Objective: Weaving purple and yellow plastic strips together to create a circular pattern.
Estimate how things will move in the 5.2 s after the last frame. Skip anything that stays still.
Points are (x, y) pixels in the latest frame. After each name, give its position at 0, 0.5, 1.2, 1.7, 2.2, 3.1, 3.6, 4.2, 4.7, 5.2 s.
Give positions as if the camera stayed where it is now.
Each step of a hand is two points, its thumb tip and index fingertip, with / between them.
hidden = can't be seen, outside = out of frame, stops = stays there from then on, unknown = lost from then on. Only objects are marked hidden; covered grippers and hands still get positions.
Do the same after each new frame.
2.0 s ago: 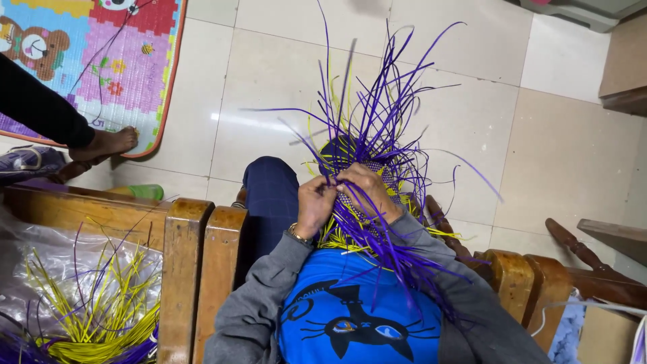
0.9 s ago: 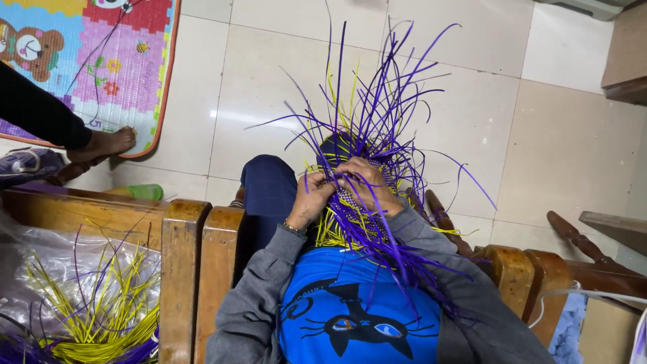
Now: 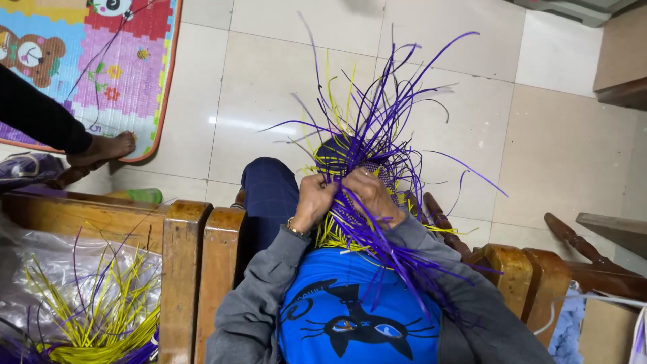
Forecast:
purple and yellow woven piece with star pattern: (364, 186) (364, 190) (363, 184) (366, 190) (362, 174) (357, 176) (357, 174) (365, 174) (360, 173) (354, 174)
left hand: (336, 184)/(340, 183) (339, 186)/(340, 189) (328, 182)/(329, 192) (307, 175)/(308, 181) (337, 174)/(338, 174) (330, 186)/(319, 189) (300, 152)/(299, 155) (380, 184)/(382, 176) (356, 145)/(355, 131) (334, 220)/(363, 188)
right hand: (344, 189)/(340, 192) (345, 177)/(344, 176) (354, 233)/(339, 232) (335, 241)/(343, 234) (342, 267)/(345, 250) (330, 230)/(330, 213) (330, 232)/(338, 183) (326, 229)/(338, 192) (330, 231)/(334, 184) (334, 226)/(335, 193)

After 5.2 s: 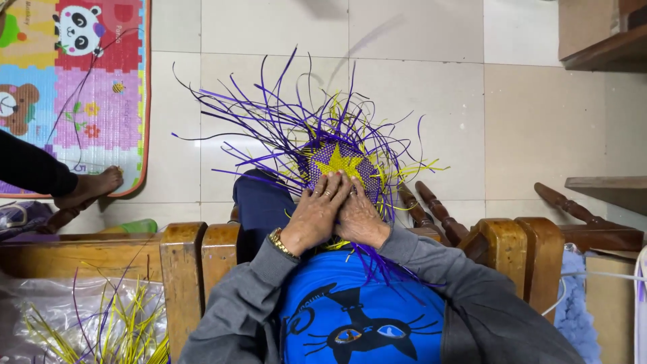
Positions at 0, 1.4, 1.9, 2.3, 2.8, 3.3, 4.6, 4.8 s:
purple and yellow woven piece with star pattern: (340, 170) (347, 161) stops
left hand: (327, 217)/(350, 182) (350, 199)/(371, 175) (349, 201)/(370, 176) (350, 200)/(369, 174) (350, 200)/(368, 174) (363, 208)/(374, 192) (329, 167)/(367, 166) (331, 168)/(367, 168)
right hand: (328, 224)/(324, 191) (348, 194)/(343, 178) (345, 195)/(344, 174) (346, 197)/(345, 173) (344, 196)/(345, 174) (365, 184)/(352, 168) (348, 196)/(349, 168) (348, 194)/(349, 168)

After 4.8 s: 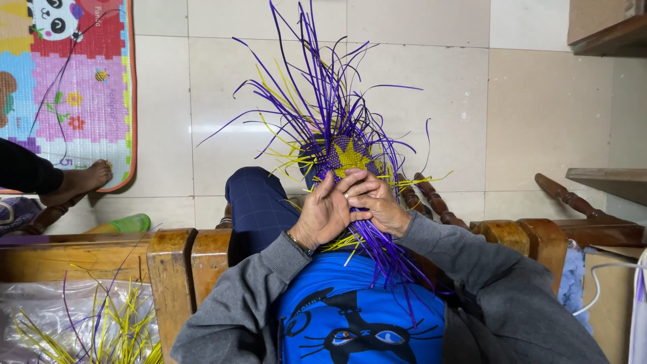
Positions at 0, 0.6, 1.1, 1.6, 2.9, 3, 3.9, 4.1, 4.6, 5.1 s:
left hand: (329, 172)/(367, 171) (328, 171)/(367, 170) (329, 173)/(369, 171) (328, 172)/(368, 171) (333, 175)/(370, 174) (335, 177)/(370, 175) (335, 177)/(372, 174) (333, 176)/(370, 173) (343, 184)/(372, 175) (334, 176)/(370, 172)

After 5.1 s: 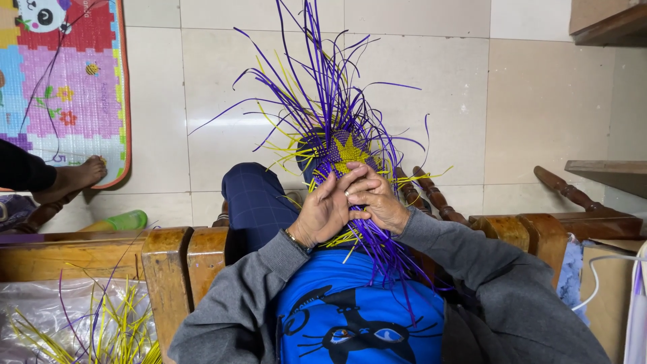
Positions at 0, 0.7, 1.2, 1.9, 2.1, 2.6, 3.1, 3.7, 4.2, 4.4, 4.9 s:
left hand: (332, 171)/(369, 167) (335, 173)/(371, 169) (336, 175)/(370, 170) (333, 172)/(369, 168) (332, 172)/(369, 169) (327, 169)/(366, 166) (322, 166)/(361, 164) (322, 167)/(363, 164) (369, 211)/(373, 180) (359, 210)/(373, 181) (356, 210)/(372, 181)

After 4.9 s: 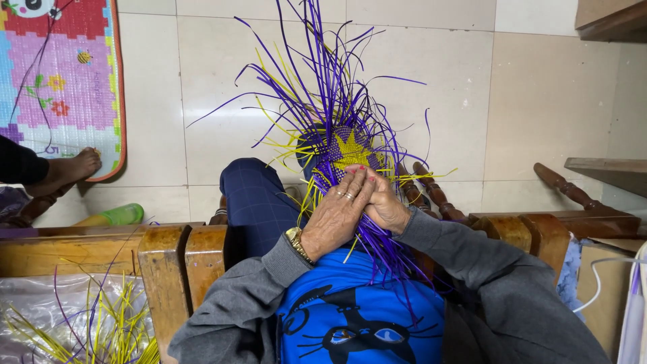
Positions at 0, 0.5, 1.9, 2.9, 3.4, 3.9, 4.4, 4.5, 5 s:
left hand: (356, 209)/(373, 180) (352, 206)/(369, 177) (339, 203)/(354, 177) (356, 206)/(361, 193) (357, 214)/(361, 195) (356, 212)/(362, 193) (356, 211)/(362, 189) (358, 210)/(362, 189) (384, 201)/(375, 194)
right hand: (355, 199)/(349, 164) (351, 203)/(345, 167) (338, 208)/(345, 170) (343, 219)/(348, 221) (342, 217)/(347, 225) (337, 237)/(339, 242) (349, 239)/(358, 240) (352, 233)/(361, 234) (367, 198)/(372, 205)

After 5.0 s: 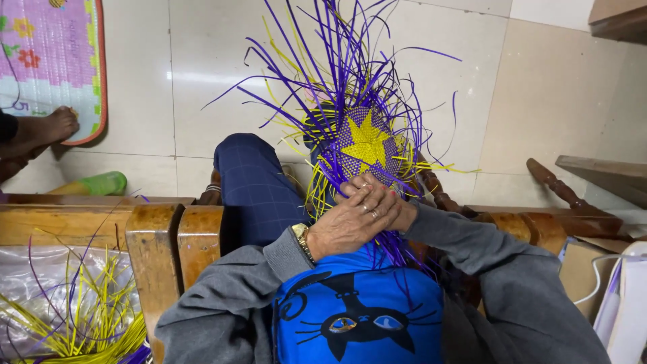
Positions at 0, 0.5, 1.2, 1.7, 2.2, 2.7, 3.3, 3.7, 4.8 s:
purple and yellow woven piece with star pattern: (367, 142) (369, 140) (365, 144) (367, 144) (368, 144) (369, 146) (365, 150) (364, 151) (357, 151)
left hand: (388, 189)/(380, 180) (389, 223)/(397, 201) (352, 202)/(343, 194) (352, 205)/(341, 193) (350, 205)/(340, 193) (345, 173)/(330, 174) (346, 170)/(330, 177) (332, 168)/(315, 170) (321, 161)/(315, 159)
right hand: (371, 184)/(375, 192) (329, 182)/(334, 177) (352, 212)/(357, 208) (353, 211)/(355, 208) (351, 208)/(354, 202) (346, 215)/(348, 199) (352, 218)/(347, 221) (350, 226)/(348, 230) (325, 170)/(312, 159)

